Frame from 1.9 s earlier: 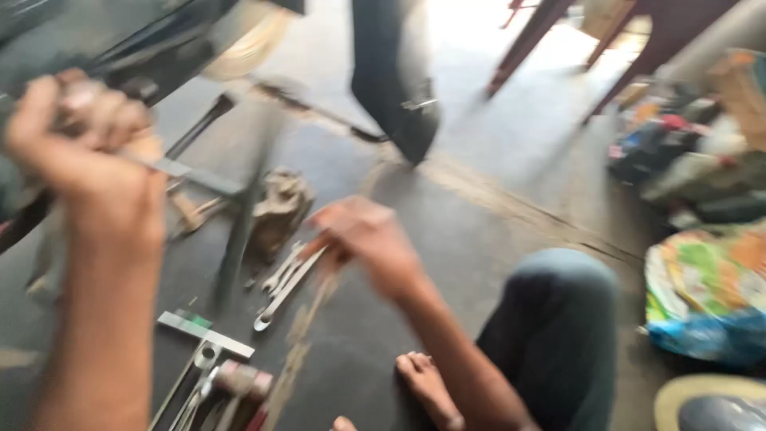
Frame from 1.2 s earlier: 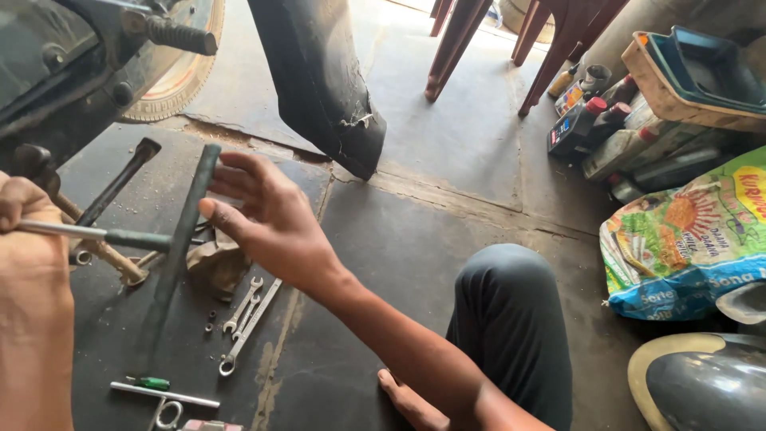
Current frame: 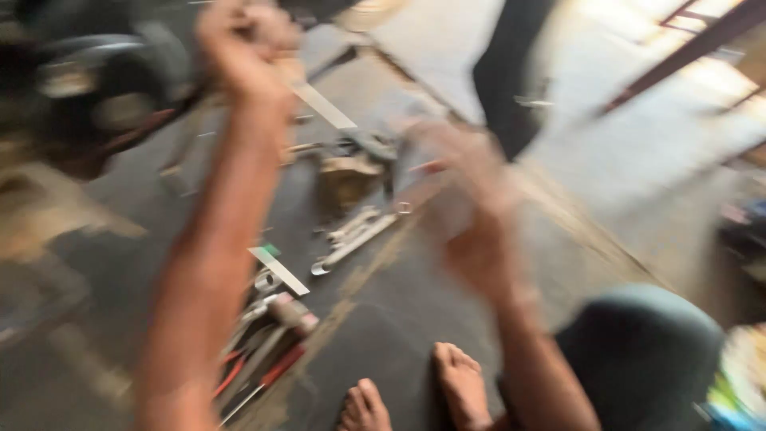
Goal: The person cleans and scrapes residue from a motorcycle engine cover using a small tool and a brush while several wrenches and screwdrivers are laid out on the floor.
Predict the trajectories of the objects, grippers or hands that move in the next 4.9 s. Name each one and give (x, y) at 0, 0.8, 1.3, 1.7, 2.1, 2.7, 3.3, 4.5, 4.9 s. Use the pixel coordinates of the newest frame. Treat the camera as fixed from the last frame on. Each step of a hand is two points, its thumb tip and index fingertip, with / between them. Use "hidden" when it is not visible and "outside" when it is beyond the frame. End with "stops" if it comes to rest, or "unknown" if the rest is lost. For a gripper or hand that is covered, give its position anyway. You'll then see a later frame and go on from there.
T-handle socket wrench with dark green grip: (341, 122) (369, 163) (359, 175) (424, 172) (401, 187) (396, 179) (376, 161) (366, 195) (351, 191)
right hand: (421, 201)/(414, 164) (424, 249)/(396, 214) (418, 250)/(404, 213) (462, 205)/(451, 187) (434, 205)/(417, 196) (425, 194)/(407, 185) (410, 213)/(412, 184) (373, 232)/(371, 233) (355, 231)/(359, 215)

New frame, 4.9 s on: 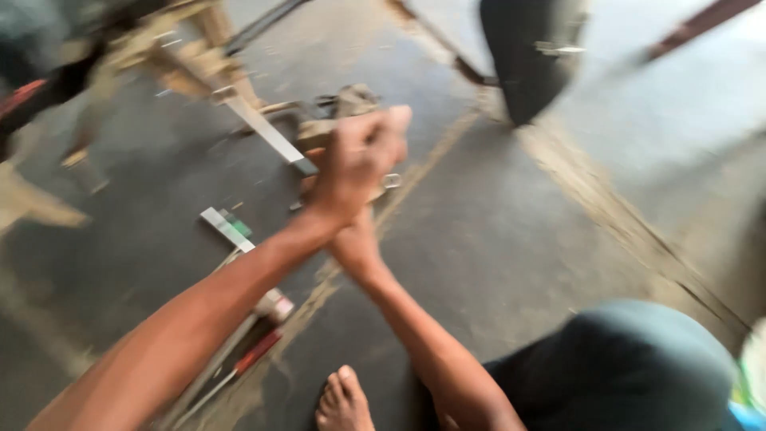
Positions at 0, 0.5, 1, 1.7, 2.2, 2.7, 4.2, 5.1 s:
T-handle socket wrench with dark green grip: (293, 158) (316, 162) (301, 163) (299, 145) (310, 138) (321, 137) (340, 133) (351, 140)
left hand: (401, 112)/(390, 154) (400, 140)/(388, 174) (289, 149)/(299, 218) (281, 89)/(290, 104) (294, 80)/(288, 93) (305, 82)/(283, 78) (331, 78)/(329, 85) (324, 86)/(321, 88)
right hand: (312, 201)/(317, 181) (304, 216)/(311, 183) (323, 213)/(327, 173) (318, 171)/(325, 141) (354, 184)/(357, 148) (387, 188)/(376, 190) (371, 185)/(393, 143) (400, 195)/(384, 203)

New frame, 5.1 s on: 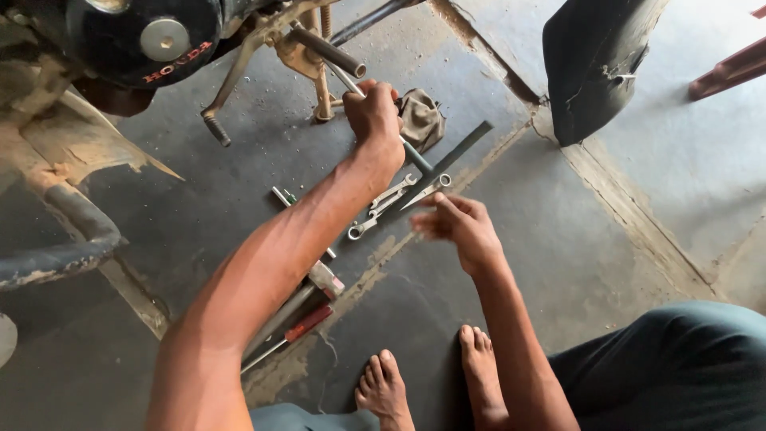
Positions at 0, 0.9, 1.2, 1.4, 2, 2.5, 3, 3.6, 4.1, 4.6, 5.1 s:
T-handle socket wrench with dark green grip: (402, 141) (403, 133) (406, 136) (404, 141) (403, 137) (410, 140) (412, 143) (419, 147) (481, 127) (432, 87) (425, 65)
left hand: (386, 90)/(383, 91) (374, 69)/(371, 76) (376, 75)/(374, 82) (376, 77)/(369, 79) (367, 59)/(372, 73) (366, 52)/(370, 64) (365, 54)/(352, 59) (369, 62)/(380, 68) outside outside outside
right hand: (441, 196)/(423, 203) (457, 197)/(455, 188) (455, 181)/(423, 191) (468, 179)/(470, 149) (439, 203)/(421, 223) (415, 236)/(404, 218) (459, 188)/(427, 182) (452, 194)/(443, 177) (522, 159)/(506, 135) (479, 110)/(460, 96) (499, 86)/(440, 91)

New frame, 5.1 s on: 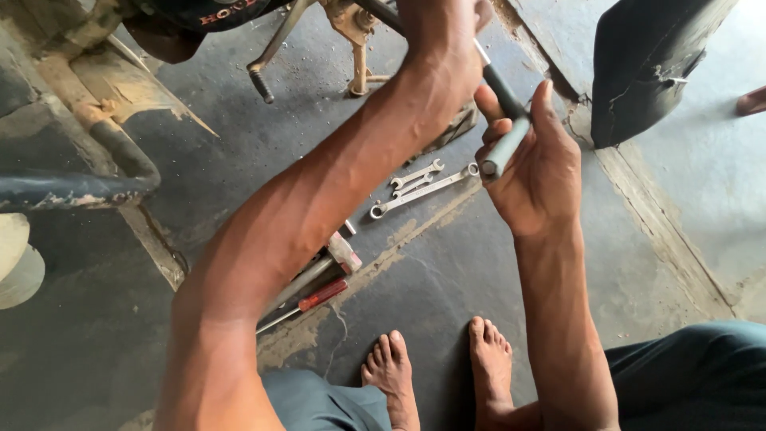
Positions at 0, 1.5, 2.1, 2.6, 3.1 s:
T-handle socket wrench with dark green grip: (485, 62) (507, 62) (489, 89) (518, 138) (474, 171)
right hand: (559, 91)/(500, 87) (477, 182)/(473, 163) (530, 166)/(532, 125) (559, 156)/(538, 145) (466, 205)/(463, 192)

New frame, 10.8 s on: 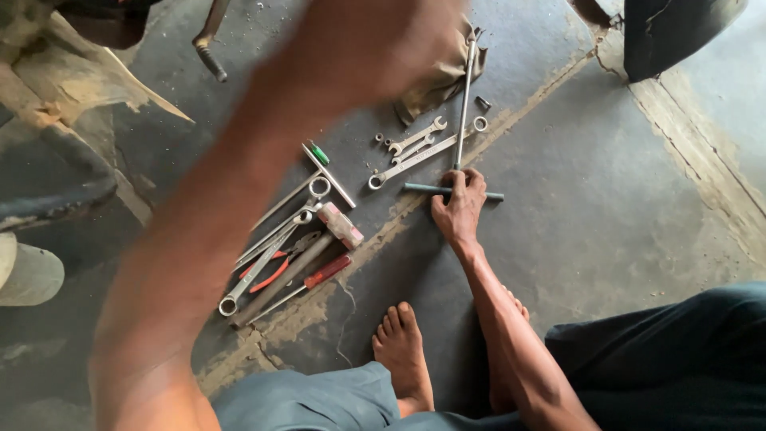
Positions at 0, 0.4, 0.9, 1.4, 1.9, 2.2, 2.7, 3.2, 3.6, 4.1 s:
T-handle socket wrench with dark green grip: (461, 141) (482, 138) stops
metal engine sprocket cover: hidden (498, 167) (426, 197) (454, 192) (530, 172) (520, 171) (466, 167) (447, 173) (398, 187) (396, 209)
curved metal chain guide: hidden hidden (405, 170) (419, 169) (444, 193) (458, 251) (422, 248) stops
small green screwdriver: (317, 152) (317, 152) (317, 152) (317, 152) (317, 152) (317, 152) (317, 152) (315, 180) (362, 141) (437, 194)
left hand: (466, 44)/(469, 35) (466, 187)/(495, 168) (405, 233)/(415, 222) (408, 215)/(423, 207) (418, 232)/(427, 226) (418, 262)/(423, 258) (368, 191)/(360, 172) (306, 168)/(314, 161) (352, 141)/(349, 137) (428, 184)/(423, 174)
right hand: (440, 193)/(451, 173) (507, 179)/(487, 173) (454, 189)/(450, 177) (493, 181)/(493, 168) (558, 194)/(561, 185) (538, 197)/(539, 194) (498, 189)/(496, 181) (486, 190)/(485, 180) (430, 203)/(438, 194) (437, 193)/(441, 178)

